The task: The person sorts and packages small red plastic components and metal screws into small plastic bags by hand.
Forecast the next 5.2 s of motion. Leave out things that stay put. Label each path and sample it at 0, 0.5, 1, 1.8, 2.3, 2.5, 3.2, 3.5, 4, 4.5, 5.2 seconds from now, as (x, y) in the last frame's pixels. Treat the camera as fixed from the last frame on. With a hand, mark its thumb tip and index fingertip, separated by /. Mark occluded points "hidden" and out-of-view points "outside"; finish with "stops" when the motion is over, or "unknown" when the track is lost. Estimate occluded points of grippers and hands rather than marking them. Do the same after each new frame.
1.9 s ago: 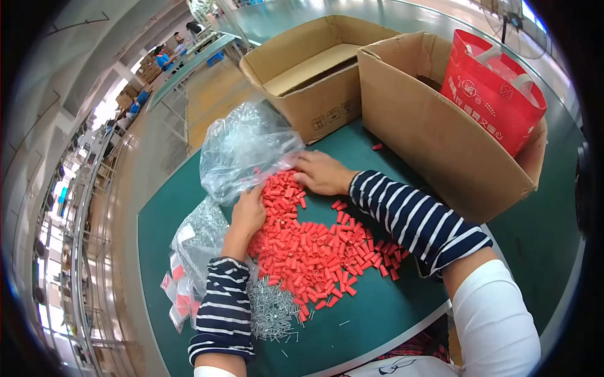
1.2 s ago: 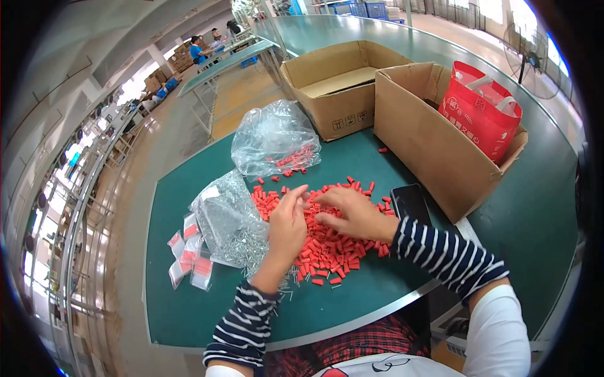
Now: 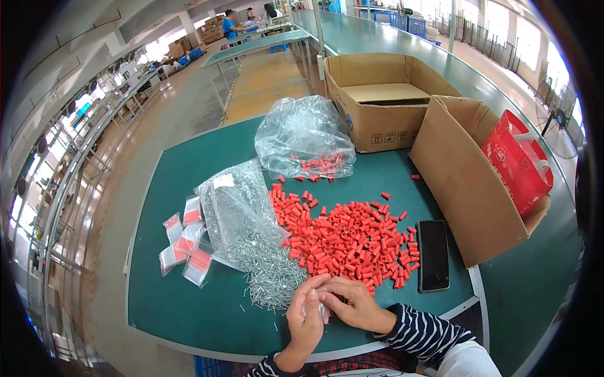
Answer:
small clear zip bag: hidden (327, 304) (318, 306) (321, 292) (321, 307) (321, 310) (321, 310) (316, 305) (317, 311) (313, 304) (319, 298)
left hand: (311, 291)/(321, 277) (323, 297)/(325, 287) (311, 295)/(310, 297) (290, 296)/(294, 291) (308, 305)/(305, 291) (307, 305)/(307, 296) (311, 308)/(303, 306) (313, 311)/(302, 296) (306, 311)/(301, 306) (308, 314)/(298, 315) (317, 316)/(310, 306)
right hand: (320, 297)/(318, 291) (327, 291)/(325, 290) (321, 300)/(312, 296) (329, 285)/(319, 288) (323, 300)/(323, 305) (322, 305)/(325, 310) (321, 308)/(326, 311) (323, 306)/(322, 305) (321, 307)/(314, 304) (326, 307)/(324, 300) (327, 305)/(323, 299)

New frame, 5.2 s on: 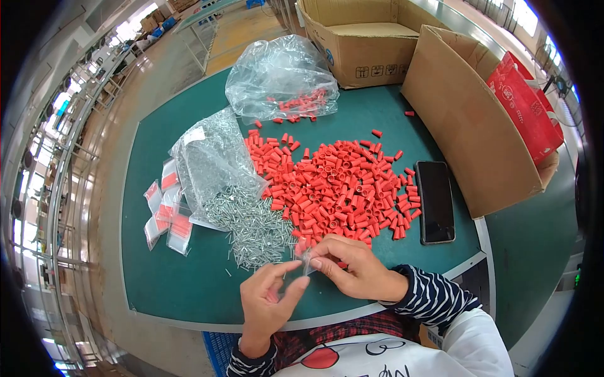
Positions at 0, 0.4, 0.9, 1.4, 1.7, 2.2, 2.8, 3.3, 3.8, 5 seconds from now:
small clear zip bag: (305, 256) (304, 257) (296, 263) (297, 273) (308, 283) (297, 300) (289, 294) (283, 293) (283, 287) (284, 287)
left hand: (305, 278)/(296, 267) (300, 271)/(299, 266) (298, 275)/(295, 273) (306, 286)/(301, 288) (312, 297)/(306, 302) (300, 304)/(292, 301) (299, 300)/(282, 278) (292, 297)/(278, 281) (292, 294)/(277, 275) (293, 291)/(277, 273)
right hand: (315, 264)/(310, 258) (314, 272)/(312, 265) (308, 285)/(308, 271) (317, 292)/(312, 284) (329, 288)/(328, 282) (328, 315)/(308, 300) (322, 314)/(291, 293) (283, 253)/(269, 240) (280, 247)/(272, 242) (308, 269)/(299, 253)

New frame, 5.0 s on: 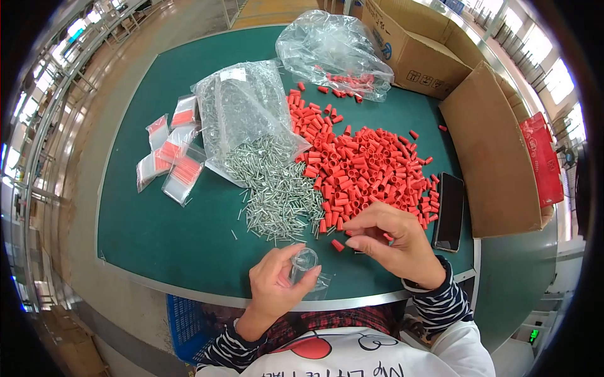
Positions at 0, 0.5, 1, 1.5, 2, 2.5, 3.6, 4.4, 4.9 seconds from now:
small clear zip bag: (303, 263) (307, 268) (307, 265) (305, 267) (309, 263) (302, 260) (290, 255) hidden hidden
red plastic cap: (337, 245) (338, 245) (322, 256) (306, 266) (305, 260) (303, 253) (293, 250) hidden hidden
left hand: (310, 268)/(300, 245) (312, 271)/(302, 250) (316, 270)/(305, 246) (319, 272)/(300, 253) (304, 267)/(297, 260) (311, 273)/(294, 268) (276, 262)/(273, 261) (299, 270)/(297, 260) (301, 275)/(295, 269)
right hand: (351, 246)/(348, 227) (349, 253)/(345, 241) (334, 272)/(326, 257) (329, 276)/(321, 251) (320, 268)/(321, 262) (323, 264)/(322, 254) (316, 270)/(317, 251) (325, 268)/(323, 256) (322, 274)/(323, 265)

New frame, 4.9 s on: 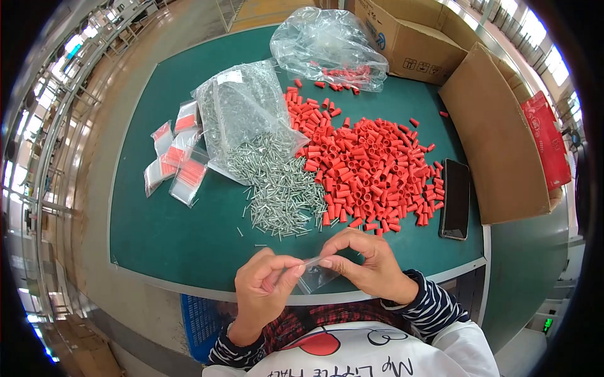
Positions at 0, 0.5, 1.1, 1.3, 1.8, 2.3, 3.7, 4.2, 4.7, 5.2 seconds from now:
small clear zip bag: (316, 274) (301, 272) (308, 274) (316, 272) (336, 269) (348, 271) (338, 262) (323, 259) (304, 265) (314, 265)
left hand: (303, 268)/(296, 262) (298, 294)/(295, 288) (257, 314)/(249, 298) (314, 294)/(302, 269) (331, 275)/(327, 261) (338, 275)/(336, 267) (317, 270)/(315, 272) (318, 277)/(312, 263) (315, 274)/(306, 250) (325, 272)/(317, 251)
right hand: (324, 265)/(324, 257) (314, 290)/(311, 284) (321, 274)/(321, 265) (326, 273)/(330, 266) (337, 278)/(347, 270) (350, 274)/(352, 267) (343, 278)/(347, 271) (337, 281)/(325, 268) (325, 262)/(316, 252) (308, 223)/(307, 214)

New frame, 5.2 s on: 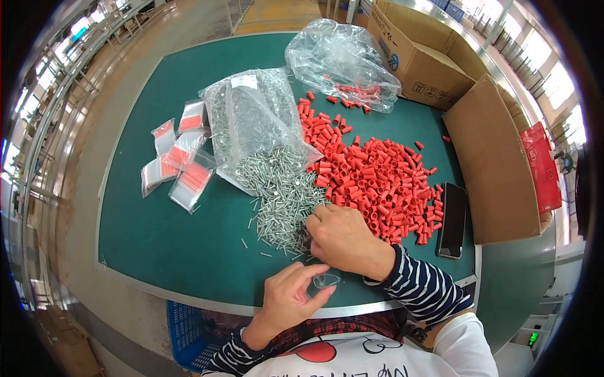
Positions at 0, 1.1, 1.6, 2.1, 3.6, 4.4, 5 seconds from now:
small clear zip bag: (325, 281) (323, 271) (335, 273) (334, 272) (333, 275) (310, 288) (155, 234)
left hand: (332, 287)/(326, 267) (335, 278)/(327, 255) (342, 277)/(336, 255) (343, 277)/(338, 254) (335, 278)/(331, 270) (300, 288)/(298, 286) (327, 285)/(333, 259)
right hand: (315, 238)/(316, 229) (370, 246)/(363, 233) (370, 225)/(370, 216) (376, 230)/(373, 218) (355, 275)/(356, 270) (336, 288)/(333, 278) (327, 297)/(327, 279)

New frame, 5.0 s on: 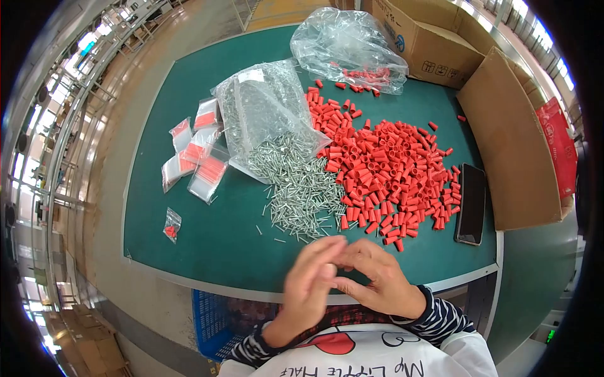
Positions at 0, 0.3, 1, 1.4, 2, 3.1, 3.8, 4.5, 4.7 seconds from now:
small clear zip bag: hidden hidden (365, 262) (366, 266) (353, 257) (355, 263) (353, 252) (349, 265) (342, 273)
left hand: (331, 268)/(341, 243) (351, 264)/(364, 243) (354, 259)/(357, 248) (355, 263)/(356, 252) (353, 268)/(346, 264) (349, 271)/(351, 266) (345, 270)/(343, 270) (342, 286)/(339, 265) (344, 291)/(343, 256)
right hand: (334, 282)/(334, 263) (347, 279)/(352, 261) (375, 251)/(377, 234) (372, 256)/(372, 237) (365, 267)/(366, 258) (364, 273)/(362, 260) (369, 271)/(376, 268) (364, 288)/(356, 267) (364, 295)/(345, 276)

